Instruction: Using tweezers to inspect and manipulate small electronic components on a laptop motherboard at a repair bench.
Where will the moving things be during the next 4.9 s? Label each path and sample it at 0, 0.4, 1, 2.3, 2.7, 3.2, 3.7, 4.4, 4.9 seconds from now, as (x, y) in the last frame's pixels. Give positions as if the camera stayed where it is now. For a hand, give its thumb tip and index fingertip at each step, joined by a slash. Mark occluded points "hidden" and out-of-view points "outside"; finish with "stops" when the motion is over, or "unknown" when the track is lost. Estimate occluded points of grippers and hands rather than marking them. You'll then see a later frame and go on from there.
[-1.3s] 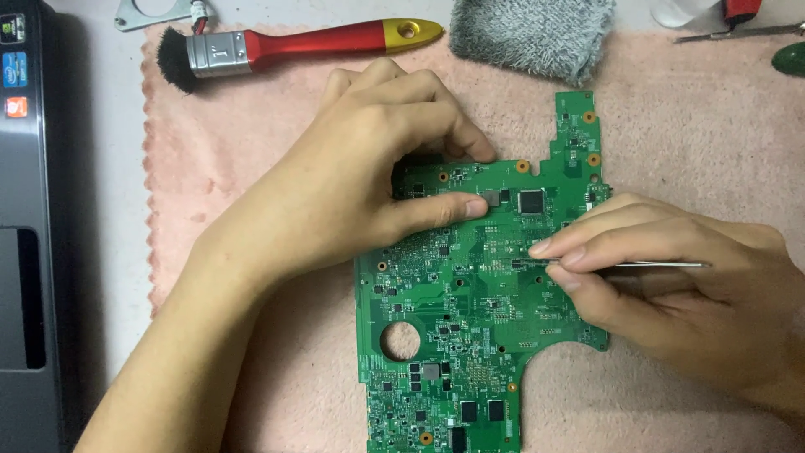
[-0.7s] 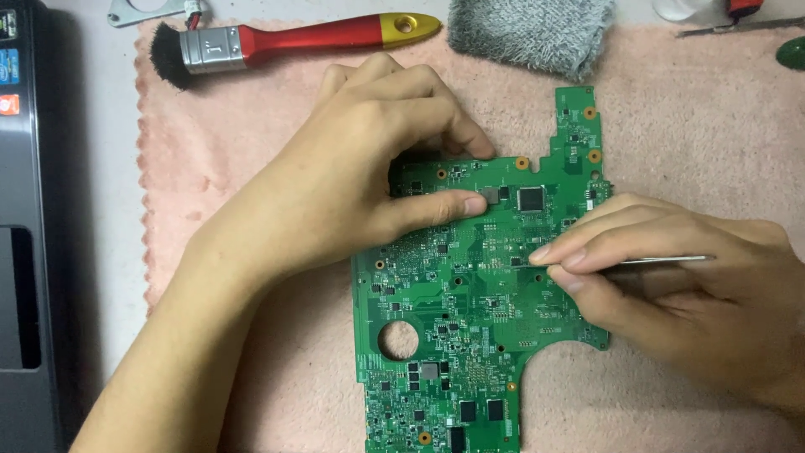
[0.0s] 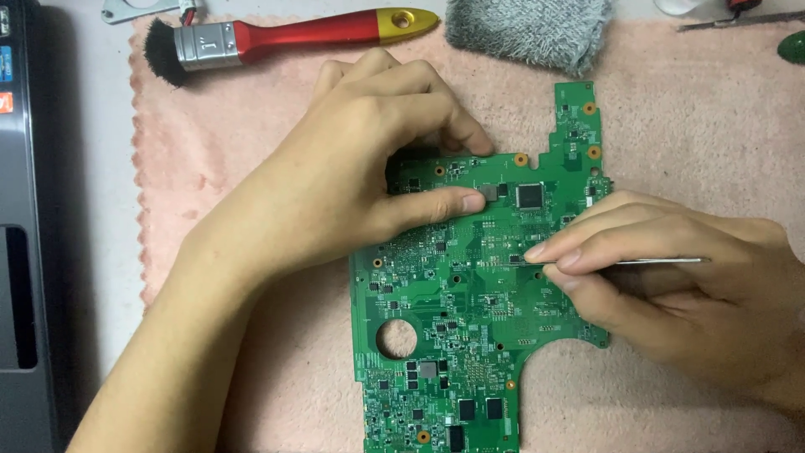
metal tweezers: (610, 262) (610, 264) (611, 262) (602, 269) (629, 242) (656, 249) (659, 253) (634, 304) (611, 307)
left hand: (483, 211)/(482, 163) (482, 211)/(481, 164) (484, 211)/(483, 163) (483, 210)/(482, 163) (481, 287)/(491, 161) (480, 293)/(491, 157) (476, 290)/(492, 158) stops
right hand: (546, 274)/(563, 265) (545, 279)/(560, 265) (542, 273)/(560, 266) (539, 274)/(545, 264) (574, 261)/(595, 239) (612, 275)/(641, 252) (614, 268)/(636, 247) (579, 313)/(599, 303) (557, 307)/(569, 311)

